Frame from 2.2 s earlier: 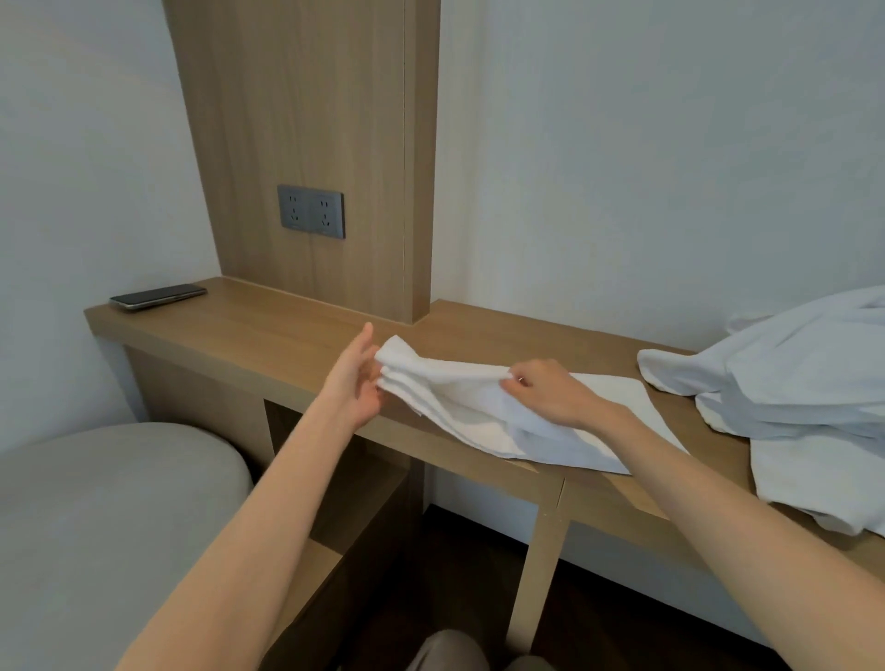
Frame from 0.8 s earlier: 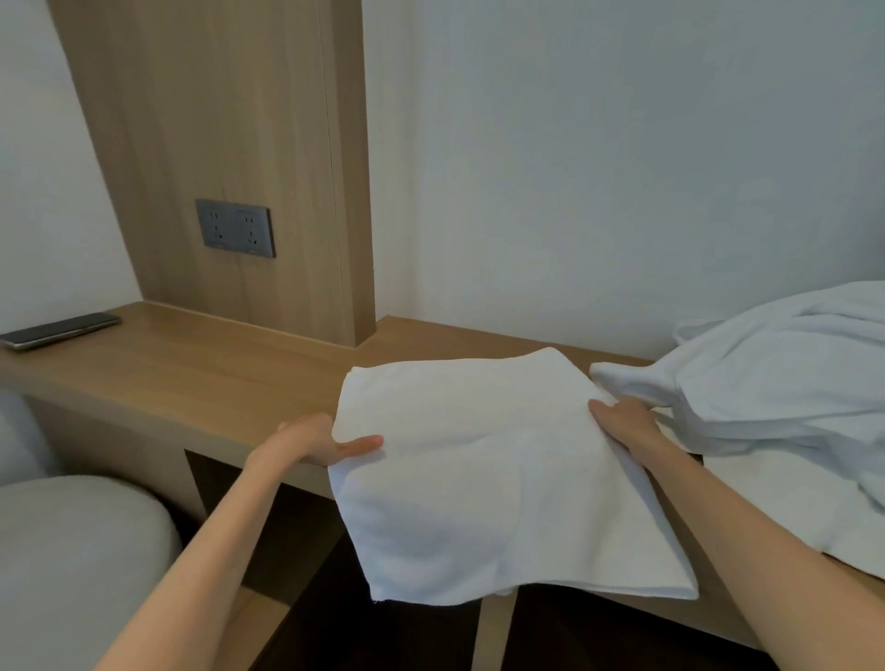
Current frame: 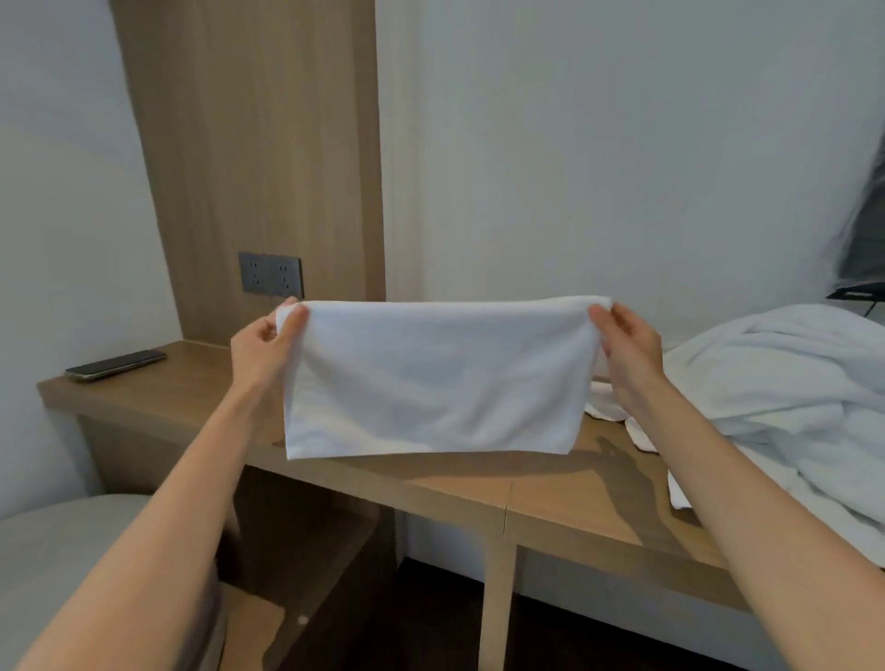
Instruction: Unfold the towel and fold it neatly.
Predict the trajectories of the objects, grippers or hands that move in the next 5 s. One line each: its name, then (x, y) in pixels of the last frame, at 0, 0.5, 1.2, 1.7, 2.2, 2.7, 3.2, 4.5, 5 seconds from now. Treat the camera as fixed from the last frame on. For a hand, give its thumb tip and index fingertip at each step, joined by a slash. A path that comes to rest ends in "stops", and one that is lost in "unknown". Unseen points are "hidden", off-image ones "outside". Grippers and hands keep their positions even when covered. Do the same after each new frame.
white towel: (440, 376) (464, 439) (471, 458) (471, 435) (469, 448) (467, 454) (463, 454) (465, 458) (441, 410)
left hand: (304, 305)/(304, 327) (346, 379)/(351, 376) (372, 412)/(364, 427) (365, 380)/(359, 384) (365, 429)/(351, 434) (365, 433)/(359, 448) (364, 436)/(347, 413) (363, 433)/(341, 458) (357, 363)/(351, 371)
right hand: (593, 307)/(594, 303) (592, 384)/(592, 388) (569, 420)/(589, 429) (588, 386)/(591, 384) (585, 428)/(589, 422) (584, 416)/(577, 420) (564, 419)/(563, 405) (554, 425)/(573, 416) (517, 358)/(515, 353)

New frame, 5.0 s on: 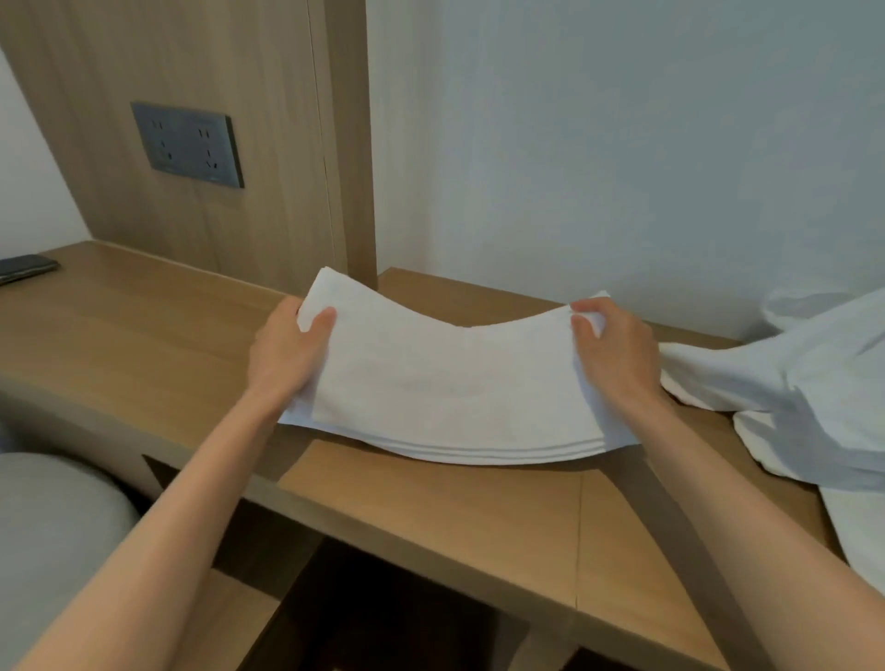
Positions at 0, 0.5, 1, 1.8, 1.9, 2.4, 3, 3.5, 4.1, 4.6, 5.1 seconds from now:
white towel: (456, 387) (394, 277) (235, 310) outside outside outside hidden hidden hidden hidden hidden
left hand: (325, 307)/(317, 317) (216, 123)/(216, 143) outside unknown
right hand: (584, 312)/(578, 300) (516, 122)/(510, 122) (318, 71)/(304, 80) (23, 258)/outside outside outside unknown

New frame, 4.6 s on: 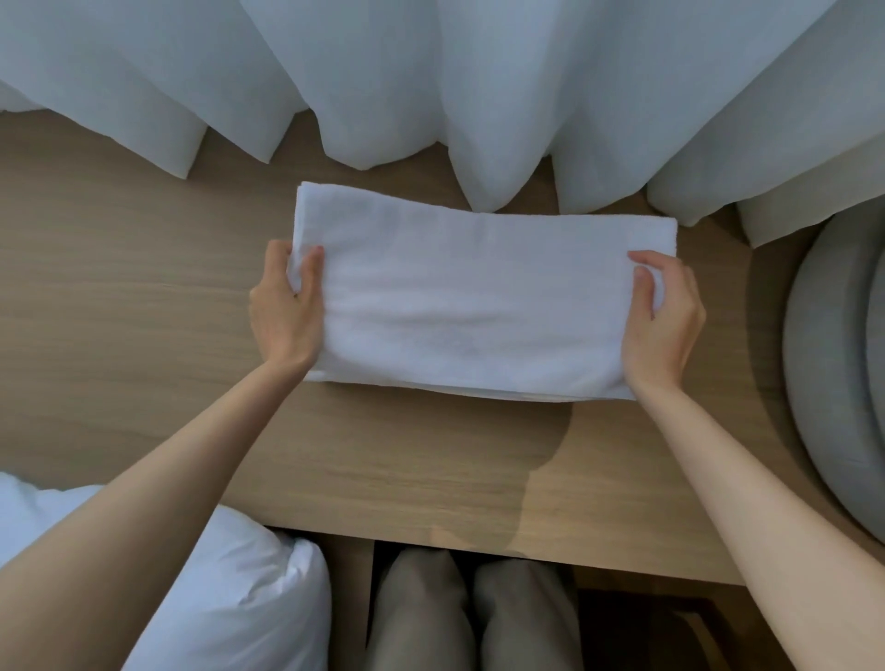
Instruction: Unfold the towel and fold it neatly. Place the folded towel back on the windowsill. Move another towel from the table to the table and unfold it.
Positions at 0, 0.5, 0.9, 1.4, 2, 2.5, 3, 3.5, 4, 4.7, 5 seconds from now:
left hand: (312, 245)/(303, 269) (306, 257)/(297, 278) (361, 265)/(333, 219) (406, 285)/(388, 236) (410, 264)/(390, 194) unknown
right hand: (647, 273)/(633, 259) (630, 259)/(620, 242) (578, 274)/(585, 233) (524, 279)/(545, 230) (592, 274)/(605, 220) unknown

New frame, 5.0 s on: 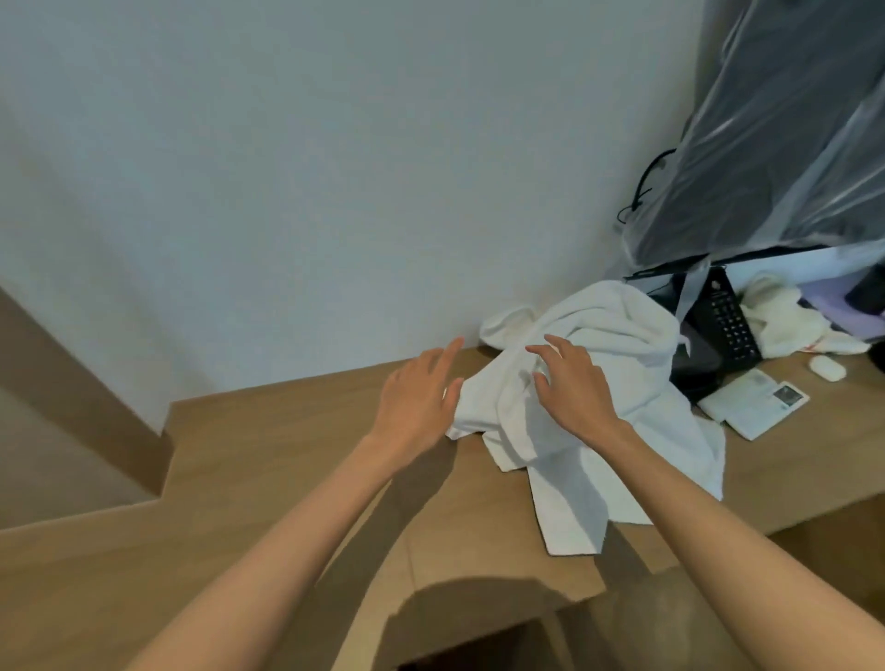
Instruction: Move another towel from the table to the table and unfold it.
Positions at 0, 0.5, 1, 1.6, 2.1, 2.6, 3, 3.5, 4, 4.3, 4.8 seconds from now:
white towel: (581, 353) (564, 379) (557, 357) (508, 369) (497, 376) (339, 400) (318, 484) (314, 497) (311, 371) (350, 367) (346, 461)
left hand: (458, 374)/(457, 330) (528, 393)/(502, 362) (507, 344)/(499, 340) (411, 318)/(413, 322) (375, 364)/(378, 372) (206, 339)/(185, 353) (272, 530)/(248, 468) (289, 524)/(297, 495) (191, 284)/(216, 289) (137, 307)/(165, 319) (289, 525)/(242, 490)
right hand: (542, 370)/(532, 344) (552, 339)/(557, 327) (568, 296)/(569, 297) (521, 353)/(528, 319) (543, 364)/(552, 343) (374, 321)/(362, 303) (381, 459)/(392, 435) (371, 549)/(384, 520) (419, 288)/(416, 301) (425, 245)/(400, 265) (360, 355)/(371, 328)

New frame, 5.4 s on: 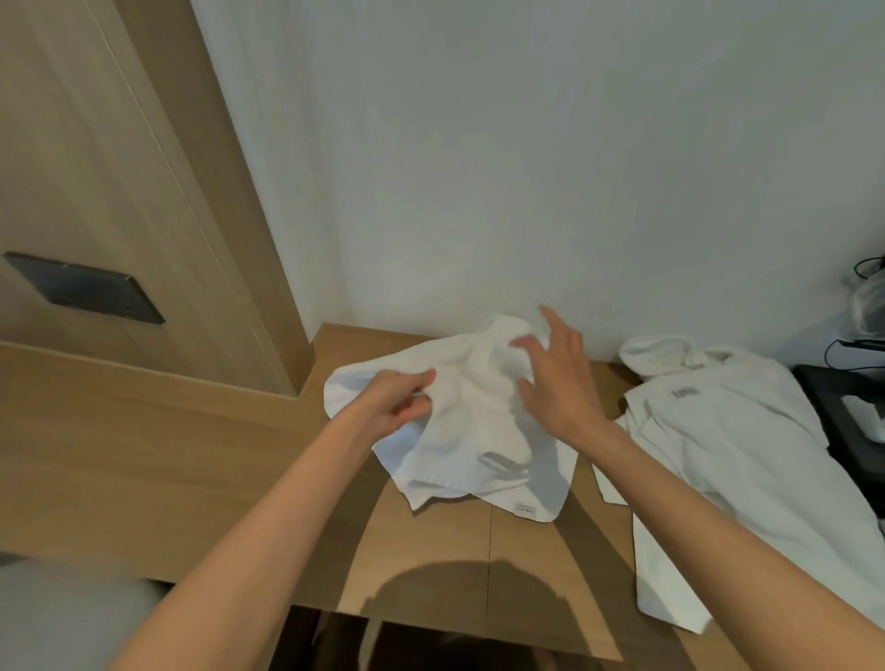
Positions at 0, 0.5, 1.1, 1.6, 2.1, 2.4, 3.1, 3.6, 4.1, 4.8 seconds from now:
white towel: (463, 415) (467, 434) (470, 422) (491, 429) (484, 327) (448, 360) (455, 409) (457, 395) (451, 386) (449, 382)
left hand: (433, 376)/(415, 384) (471, 343)/(484, 350) (417, 481)/(407, 477) (412, 366)/(393, 368) outside/(371, 1) (361, 103)/(362, 119) (455, 229)/(457, 229) (471, 241)/(479, 239) (483, 213)/(481, 219) (480, 212)/(477, 226)
right hand: (525, 375)/(512, 342) (480, 403)/(514, 401) (543, 358)/(535, 353) (500, 403)/(473, 322) (566, 176)/(511, 85) (536, 172)/(543, 201) (488, 177)/(532, 225) (523, 235)/(506, 226) (524, 221)/(504, 219) (504, 233)/(508, 217)

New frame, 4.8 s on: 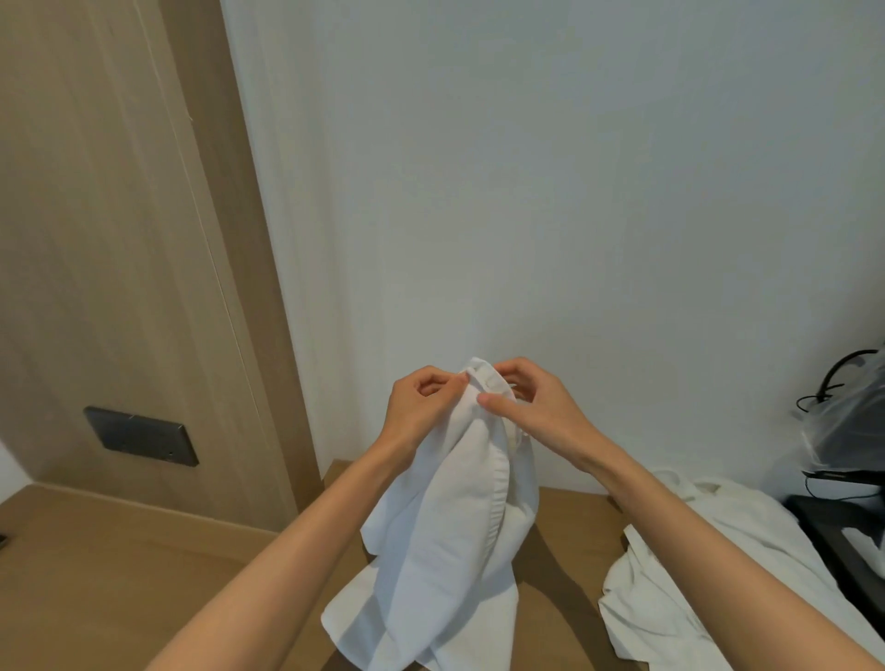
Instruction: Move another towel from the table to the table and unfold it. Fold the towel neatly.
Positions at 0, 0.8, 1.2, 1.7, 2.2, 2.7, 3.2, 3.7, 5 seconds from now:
white towel: (442, 519) (553, 430) (499, 426) (459, 433) (467, 457) (467, 615) (460, 614) (458, 631) (460, 634)
left hand: (464, 377)/(462, 387) (424, 451)/(419, 425) (355, 293)/(354, 297) (311, 270)/(295, 280) (288, 262)/(279, 264) (339, 418)/(342, 421) (355, 434)/(358, 438) (382, 466)/(386, 451) (427, 525)/(414, 496)
right hand: (480, 395)/(484, 382) (607, 263)/(589, 272) (702, 271)/(695, 272) (663, 296)/(654, 294) (685, 309)/(679, 311) (620, 463)/(609, 463) (606, 471)/(598, 475) (571, 483)/(568, 491) (546, 514)/(560, 515)

